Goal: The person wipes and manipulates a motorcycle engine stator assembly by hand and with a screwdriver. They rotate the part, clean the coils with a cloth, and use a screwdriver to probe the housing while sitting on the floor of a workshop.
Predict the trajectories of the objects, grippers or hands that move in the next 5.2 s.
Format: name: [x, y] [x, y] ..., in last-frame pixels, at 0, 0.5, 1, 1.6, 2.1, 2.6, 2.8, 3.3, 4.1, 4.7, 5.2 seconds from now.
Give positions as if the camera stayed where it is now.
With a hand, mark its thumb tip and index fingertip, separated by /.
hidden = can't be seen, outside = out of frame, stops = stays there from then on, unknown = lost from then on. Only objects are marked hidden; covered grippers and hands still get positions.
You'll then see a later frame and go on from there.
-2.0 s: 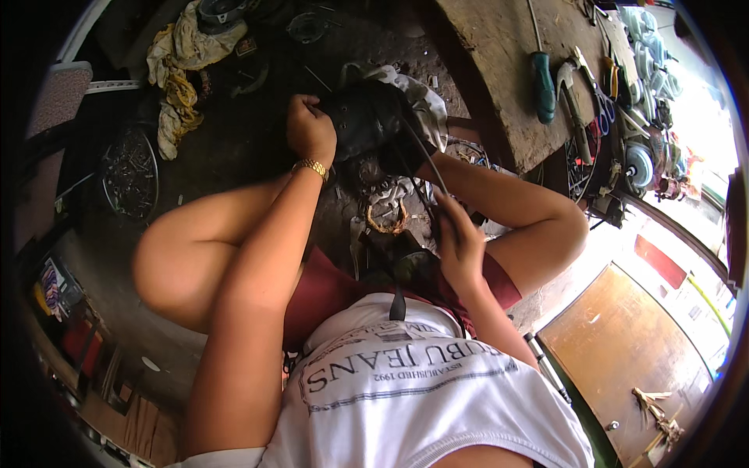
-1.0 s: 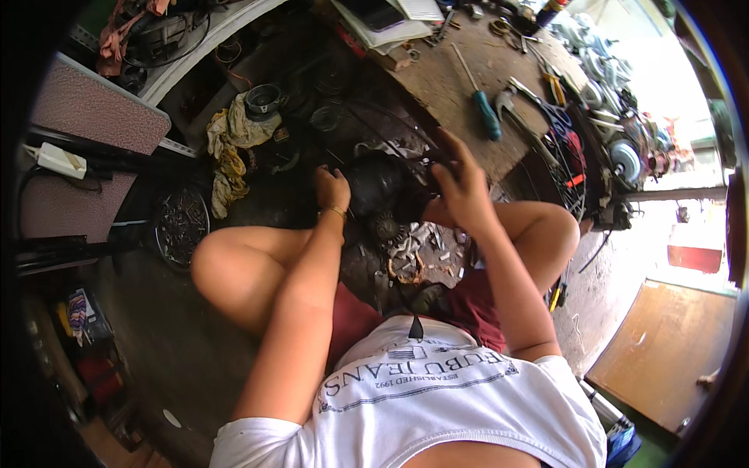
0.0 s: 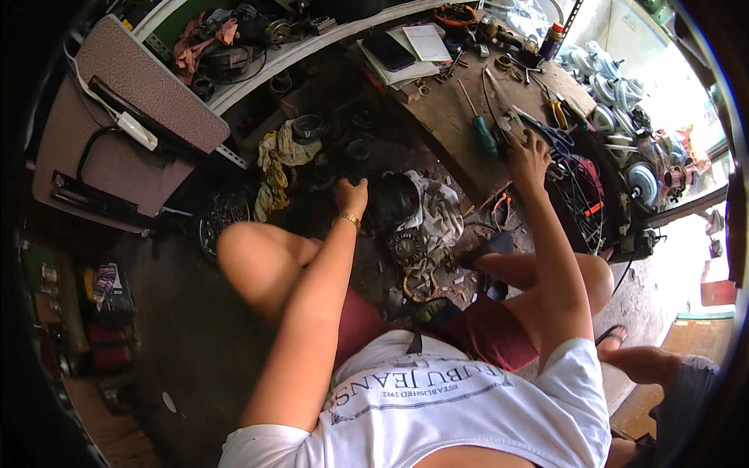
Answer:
black cylindrical motor housing: [390, 201] [393, 204] [403, 208] [408, 219] [375, 202] [372, 206] [367, 211] [376, 214] [348, 198] [350, 196] [374, 194]
left hand: [364, 180]/[344, 180] [365, 201]/[357, 195] [402, 232]/[388, 223] [406, 237]/[378, 227] [351, 208]/[350, 207] [343, 221]/[344, 215] [336, 229]/[339, 219] [352, 195]/[358, 189] [355, 201]/[341, 183] [359, 193]/[344, 176] [384, 196]/[388, 179]
right hand: [513, 152]/[510, 134] [450, 201]/[443, 186] [429, 241]/[434, 250] [417, 256]/[433, 251] [418, 261]/[431, 246] [389, 164]/[393, 168] [368, 173]/[372, 180] [396, 214]/[405, 202] [341, 177]/[342, 165] [349, 172]/[354, 156] [415, 164]/[429, 151]

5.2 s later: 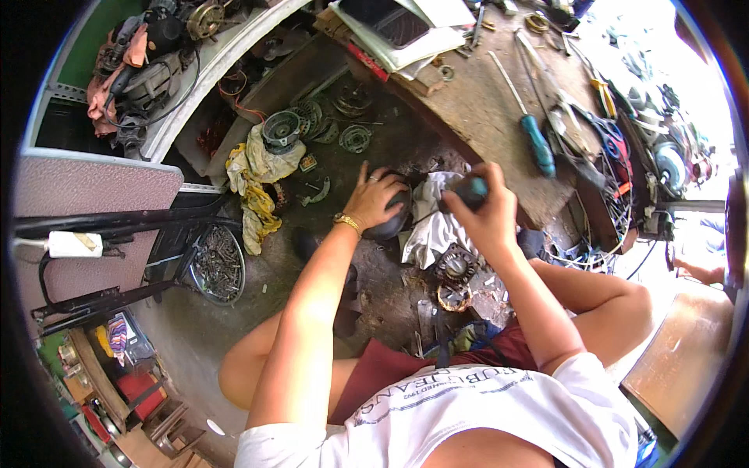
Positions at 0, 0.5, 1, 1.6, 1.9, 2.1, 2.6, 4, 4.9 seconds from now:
long screwdriver with black and teal handle: [468, 191] [465, 280] [456, 265] [446, 257] [441, 255] [436, 264] [437, 259] [426, 270] [416, 287]
left hand: [400, 206]/[403, 184] [370, 235]/[345, 229] [414, 248]/[391, 238] [427, 252]/[422, 248] [441, 252]/[439, 247] [439, 257]/[444, 253] [427, 249]/[442, 250] [424, 252]/[431, 251] [417, 258]/[424, 263]
right hand: [454, 195]/[471, 174] [475, 293]/[477, 274] [462, 283]/[469, 262] [461, 281]/[462, 262] [455, 274]/[449, 259] [448, 291]/[443, 269] [452, 281]/[449, 259] [432, 284]/[442, 270] [425, 293]/[421, 302]

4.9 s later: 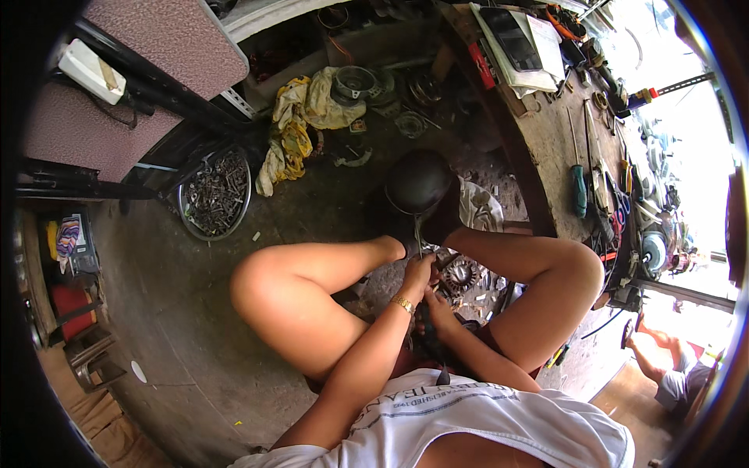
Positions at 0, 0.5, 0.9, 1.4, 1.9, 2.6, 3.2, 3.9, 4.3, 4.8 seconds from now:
long screwdriver with black and teal handle: [421, 281] [435, 267] [439, 258] [439, 257] [442, 262] [441, 261] [447, 255] [453, 260] [421, 290] [438, 297]
left hand: [432, 253]/[436, 260] [433, 250]/[438, 256] [432, 237]/[437, 245] [426, 235]/[443, 235] [442, 249]/[446, 250] [448, 246]/[448, 252] [451, 227]/[451, 230] [458, 238]/[452, 234] [409, 220]/[384, 205] [406, 164]/[396, 150]
right hand: [428, 289]/[419, 297] [431, 284]/[444, 272] [436, 274]/[447, 265] [438, 267]/[445, 263] [435, 271]/[435, 262] [441, 262]/[439, 270] [440, 252]/[442, 257] [448, 259]/[451, 259] [417, 288]/[416, 280] [437, 289]/[440, 276]

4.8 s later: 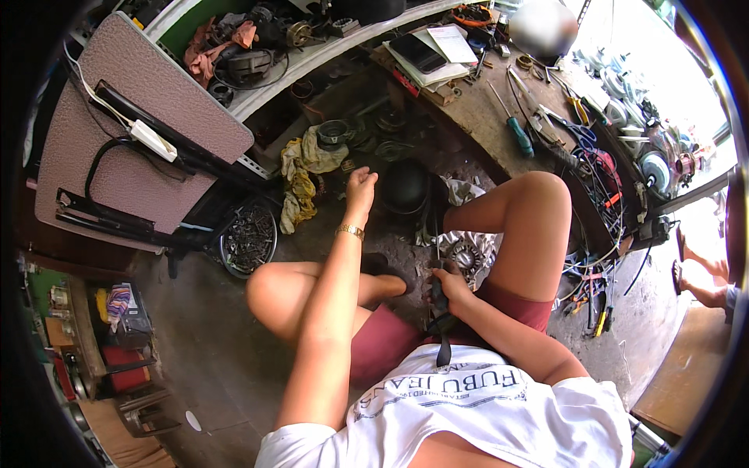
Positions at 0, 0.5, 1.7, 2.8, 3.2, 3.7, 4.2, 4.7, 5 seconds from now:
black cylindrical motor housing: [404, 187] [405, 187] [385, 209] [388, 177] [393, 175] [401, 174] [392, 181] [386, 178] [386, 178]
long screwdriver with black and teal handle: [438, 278] [449, 268] [443, 266] [436, 259] [427, 245] [424, 222] [414, 226] stops
left hand: [373, 176]/[366, 170] [391, 167]/[381, 168] [375, 201]/[361, 195] [406, 170]/[394, 151] [393, 191]/[386, 155] [399, 184]/[386, 153] [414, 166]/[404, 157] [411, 202]/[408, 207] [419, 207]/[424, 219]
right hand: [433, 269]/[435, 261] [443, 275]/[449, 262] [439, 261]/[446, 258] [432, 259]/[439, 267] [424, 243]/[427, 254] [414, 218]/[416, 228] [411, 216]/[407, 231] stops

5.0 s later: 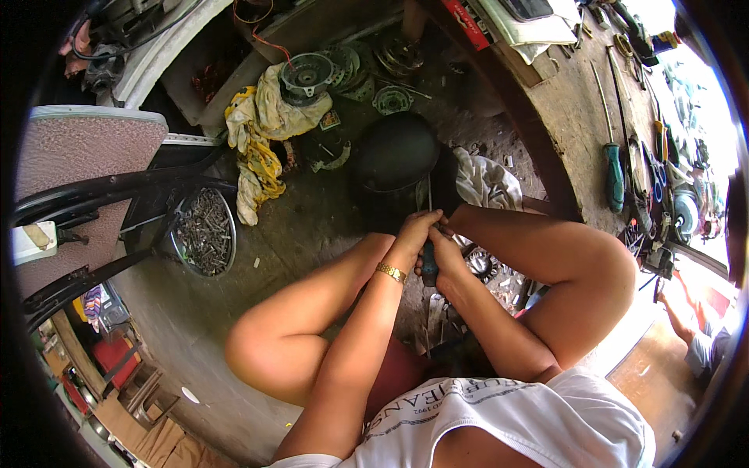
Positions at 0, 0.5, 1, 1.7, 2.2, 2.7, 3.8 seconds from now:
long screwdriver with black and teal handle: [429, 240] [428, 238] [424, 234] [429, 219] [422, 240] [418, 211] [462, 191]
left hand: [440, 210]/[444, 224] [439, 204]/[440, 219] [436, 198]/[440, 216] [428, 212]/[439, 213] [427, 217]/[430, 227] [436, 176]/[431, 202] [197, 216]/[200, 192]
right hand: [426, 225]/[420, 237] [425, 220]/[419, 229] [421, 212]/[414, 222] [419, 222]/[420, 223] [413, 223]/[405, 225] [416, 181]/[404, 191] [451, 196]/[456, 203]

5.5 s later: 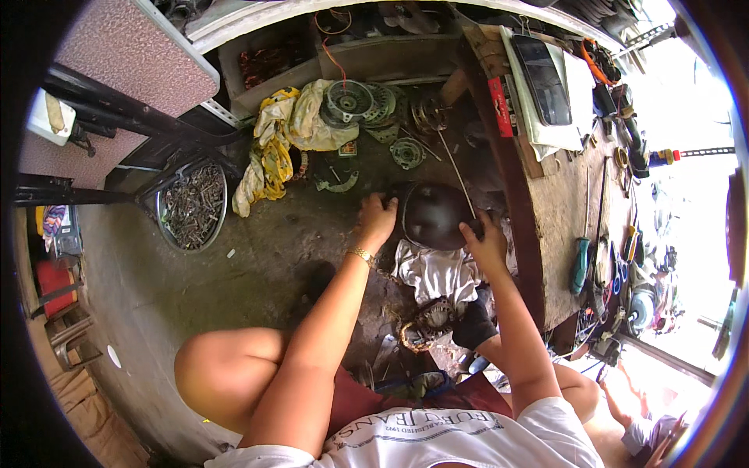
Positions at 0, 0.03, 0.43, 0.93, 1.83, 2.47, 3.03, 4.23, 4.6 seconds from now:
black cylindrical motor housing: [431, 215] [434, 216] [449, 218] [453, 220] [447, 219] [415, 240] [414, 240] [418, 266] [416, 241]
hacksaw: [604, 240] [604, 240] [604, 240] [604, 240] [604, 240] [604, 240] [601, 248] [597, 277] [475, 300]
long screwdriver with black and teal handle: [472, 208] [475, 209] [490, 217] [495, 224] [492, 224] [470, 262] hidden hidden hidden
left hand: [393, 201]/[382, 197] [397, 202]/[384, 197] [422, 211]/[402, 200] [432, 213]/[411, 201] [400, 215]/[396, 216] [380, 239]/[369, 205] [393, 225]/[368, 192] [394, 220]/[384, 202] [394, 212]/[381, 202]
right hand: [460, 225]/[478, 209] [464, 225]/[480, 210] [477, 220]/[488, 213] [484, 225]/[496, 219] [479, 222]/[488, 215] [461, 268]/[478, 248] [588, 336]/[599, 318] [613, 331]/[624, 317] [497, 345]/[513, 328]

